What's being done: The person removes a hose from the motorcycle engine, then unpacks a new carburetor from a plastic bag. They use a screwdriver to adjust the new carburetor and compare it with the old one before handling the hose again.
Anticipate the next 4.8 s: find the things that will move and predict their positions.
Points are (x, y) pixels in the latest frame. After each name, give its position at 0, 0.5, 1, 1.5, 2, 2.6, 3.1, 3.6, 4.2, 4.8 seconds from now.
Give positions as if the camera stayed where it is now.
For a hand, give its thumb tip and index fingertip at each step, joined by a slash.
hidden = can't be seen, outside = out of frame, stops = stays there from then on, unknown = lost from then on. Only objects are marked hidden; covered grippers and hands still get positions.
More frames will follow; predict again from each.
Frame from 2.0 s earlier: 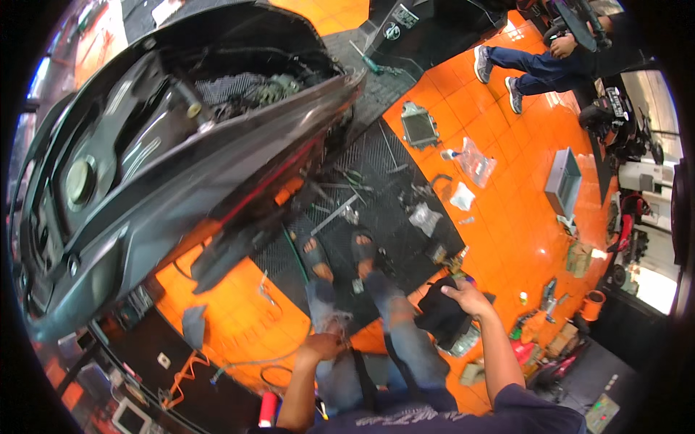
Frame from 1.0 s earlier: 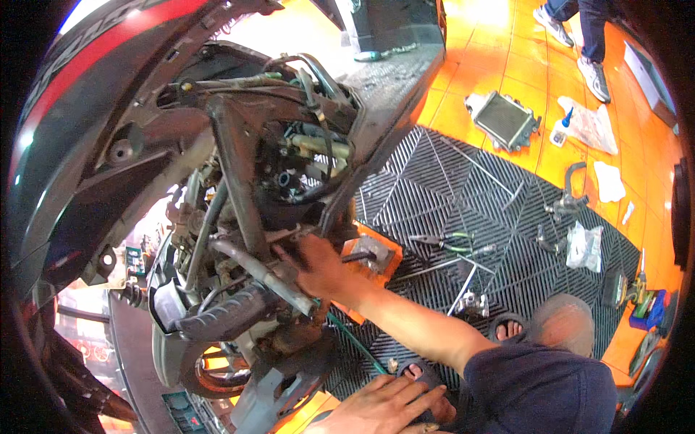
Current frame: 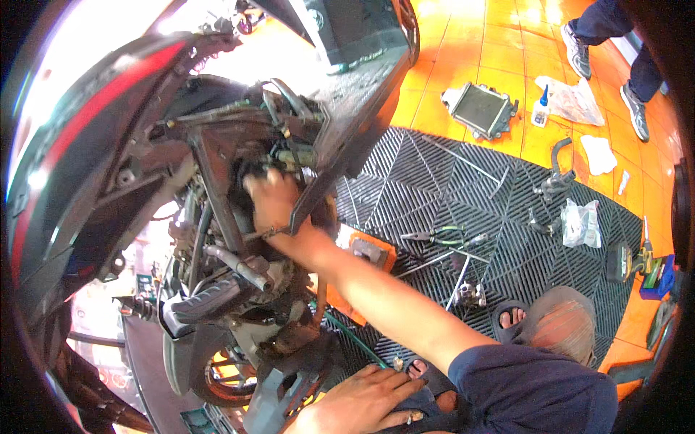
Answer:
dark cloth rag: (255, 176) (244, 172) (245, 175) (239, 199) (233, 201) hidden hidden hidden (449, 297) (479, 354)
left hand: (414, 417)/(423, 381) (406, 428)/(416, 397) (414, 420)/(415, 385) (415, 396)/(415, 359) (406, 385)/(403, 349) (415, 408)/(423, 371) (396, 418)/(411, 385) outside/(426, 424) (426, 329)/(442, 300) (474, 356)/(469, 346)
right hand: (261, 201)/(255, 186) (253, 192)/(250, 176) (255, 182)/(247, 165) (254, 172)/(258, 156) (249, 192)/(246, 182) (280, 168)/(279, 164) (277, 187)/(270, 174) (269, 208)/(268, 192) (479, 305)/(476, 292) (507, 357)/(500, 336)

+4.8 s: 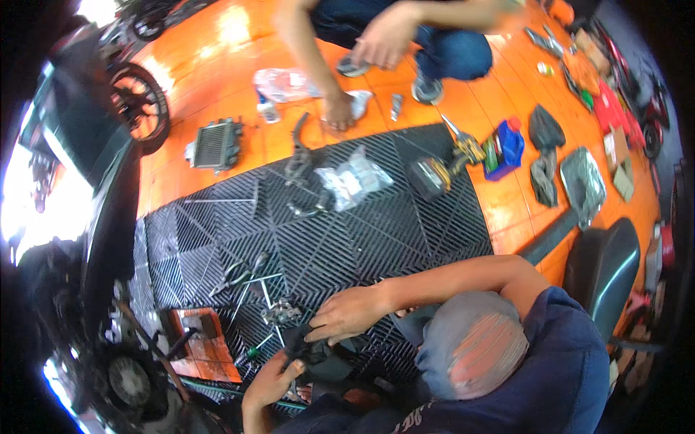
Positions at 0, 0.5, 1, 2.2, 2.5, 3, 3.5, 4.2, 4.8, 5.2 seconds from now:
dark cloth rag: (318, 356) (336, 234) (311, 229) (311, 229) (311, 229) (311, 229) (311, 229) (311, 229) (315, 234) (329, 244)
rubber hose assembly with metal housing: (298, 161) (298, 161) (298, 161) (298, 161) (298, 161) (298, 161) (298, 161) (272, 203) (259, 242) (279, 240)
left hand: (302, 364)/(302, 355) (334, 308)/(328, 295) (364, 317)/(359, 310) (317, 293)/(327, 294) (326, 298)/(336, 295) (309, 278)/(341, 275) (320, 261)/(321, 257) (257, 218)/(260, 212) (227, 270)/(242, 256) (250, 272)/(265, 259)
right hand: (339, 346)/(310, 335) (362, 256)/(356, 245) (382, 299)/(376, 284) (360, 120)/(371, 93) (359, 130)/(360, 118) (349, 295)/(333, 288) (356, 261)/(350, 253) (374, 266)/(369, 258) (350, 246)/(352, 238) (347, 214)/(330, 225)

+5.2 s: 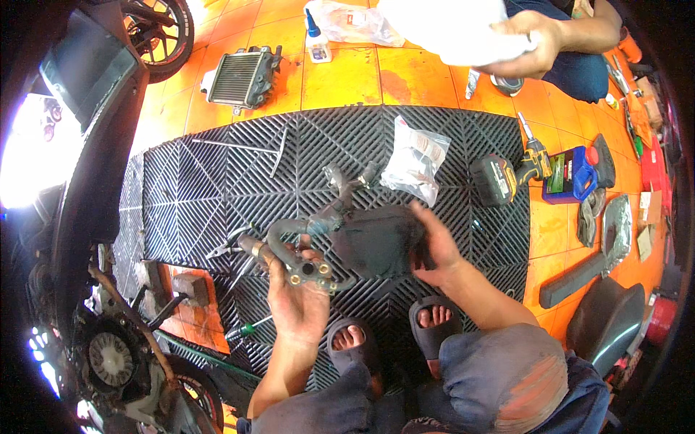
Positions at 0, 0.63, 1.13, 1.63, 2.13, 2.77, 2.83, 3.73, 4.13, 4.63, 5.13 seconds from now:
dark cloth rag: (377, 241) (397, 231) (402, 266) (391, 269) (410, 256) (392, 293) (395, 290) (392, 278) (364, 138) (360, 143) (360, 143)
rubber hose assembly with metal housing: (315, 226) (359, 228) (357, 271) (363, 283) (389, 269) (366, 273) (369, 277) (366, 284) (179, 294) (226, 265) (354, 258)
small silver sealant tube: (472, 84) (472, 84) (472, 84) (472, 84) (472, 84) (472, 84) (472, 84) (472, 84) (472, 84) (472, 84) (483, 93)
left hand: (266, 257)/(289, 244) (321, 287)/(357, 254) (315, 351)/(371, 312) (332, 359)/(372, 327) (293, 314)/(382, 292) (369, 306)/(356, 284) (375, 314)/(358, 283) (373, 314)/(357, 288) (155, 302)/(186, 293) (226, 277)/(240, 281) (362, 276)/(349, 269)
right hand: (409, 208)/(381, 213) (378, 244)/(394, 206) (389, 291)/(395, 246) (390, 297)/(382, 265) (413, 276)/(405, 244) (401, 294)/(386, 271) (401, 296)/(390, 270) (398, 290)/(388, 274) (400, 194)/(395, 167) (417, 230)/(415, 215) (461, 102)/(466, 93)

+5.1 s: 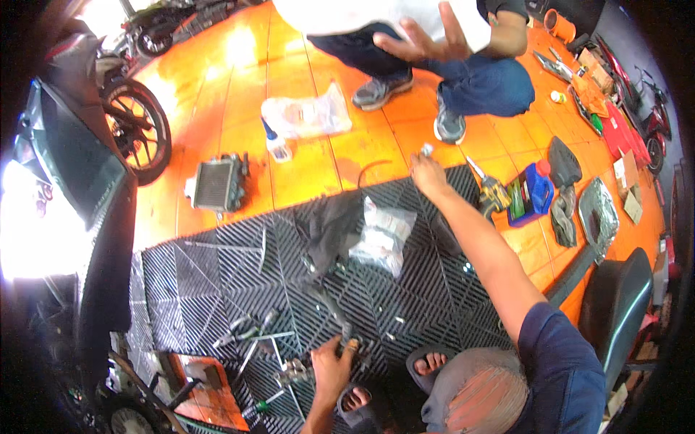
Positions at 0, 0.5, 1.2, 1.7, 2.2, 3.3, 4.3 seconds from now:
rubber hose assembly with metal housing: (342, 331) (340, 316) (342, 327) (341, 326) (335, 329) (335, 331) (320, 325)
small silver sealant tube: (427, 152) (376, 332) (373, 360) (366, 363) (346, 360) (336, 366) (358, 360)
clear plastic bag with new metal part: hidden hidden hidden hidden hidden (388, 67) (348, 328)
left hand: (353, 344)/(341, 341) (374, 339)/(356, 311) (366, 346)/(369, 341) (358, 347)/(362, 345) (339, 345)/(344, 341) (333, 353)/(338, 345) (363, 362)/(362, 346)
right hand: (411, 167)/(413, 157) (383, 320)/(373, 314) (395, 322)/(385, 311) (413, 297)/(407, 289) (455, 21)/outside (405, 90)/(388, 42) (292, 280)/(312, 271)

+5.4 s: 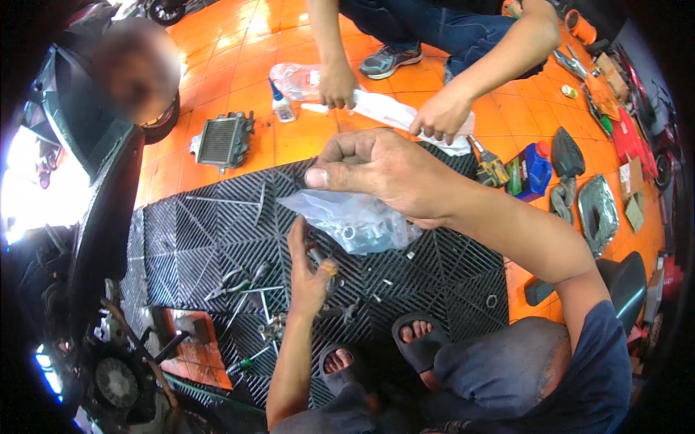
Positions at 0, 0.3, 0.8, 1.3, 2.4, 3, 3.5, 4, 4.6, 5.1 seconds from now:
rubber hose assembly with metal housing: (328, 284) (311, 246) stops
small silver sealant tube: (328, 271) hidden hidden hidden (363, 236) stops
clear plastic bag with new metal part: (356, 220) (352, 233) (313, 277) (294, 289) (326, 299) (324, 308) (332, 304) (330, 311) (314, 299) (335, 312)
left hand: (343, 263)/(303, 218) (326, 263)/(321, 260) (316, 290)/(302, 297) (323, 318)/(317, 309) (334, 326)/(330, 314) (343, 325)/(338, 318) (347, 333)/(323, 340) (350, 339)/(331, 336) (349, 332)/(336, 324) (350, 346)/(329, 347)
right hand: (306, 175)/(314, 187) (309, 148)/(310, 154) (324, 294)/(319, 269) (320, 303)/(326, 288) (352, 315)/(347, 299) (332, 321)/(328, 298) (358, 313)/(355, 290) (353, 329)/(349, 308) (328, 310)/(325, 290) (366, 329)/(352, 313)

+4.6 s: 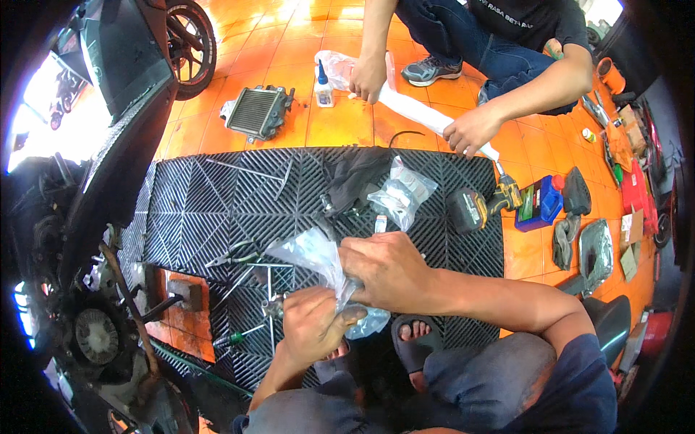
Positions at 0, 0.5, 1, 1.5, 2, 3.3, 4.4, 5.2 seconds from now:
clear plastic bag with new metal part: (335, 277) (353, 292) (354, 267) (350, 263) (343, 269) (343, 287) (345, 256) (338, 234)
left hand: (363, 314)/(351, 304) (360, 329)/(341, 326) (357, 308)/(346, 288) (334, 296)/(322, 277) (326, 298)/(323, 287) (294, 253)/(320, 245) (347, 286)/(336, 279) (338, 281)/(331, 269)
right hand: (346, 290)/(349, 268) (381, 313)/(373, 294) (378, 310)/(380, 291) (389, 293)/(381, 271) (387, 270)/(383, 255) (370, 312)/(365, 290) (374, 306)/(369, 279) (365, 289)/(371, 268)

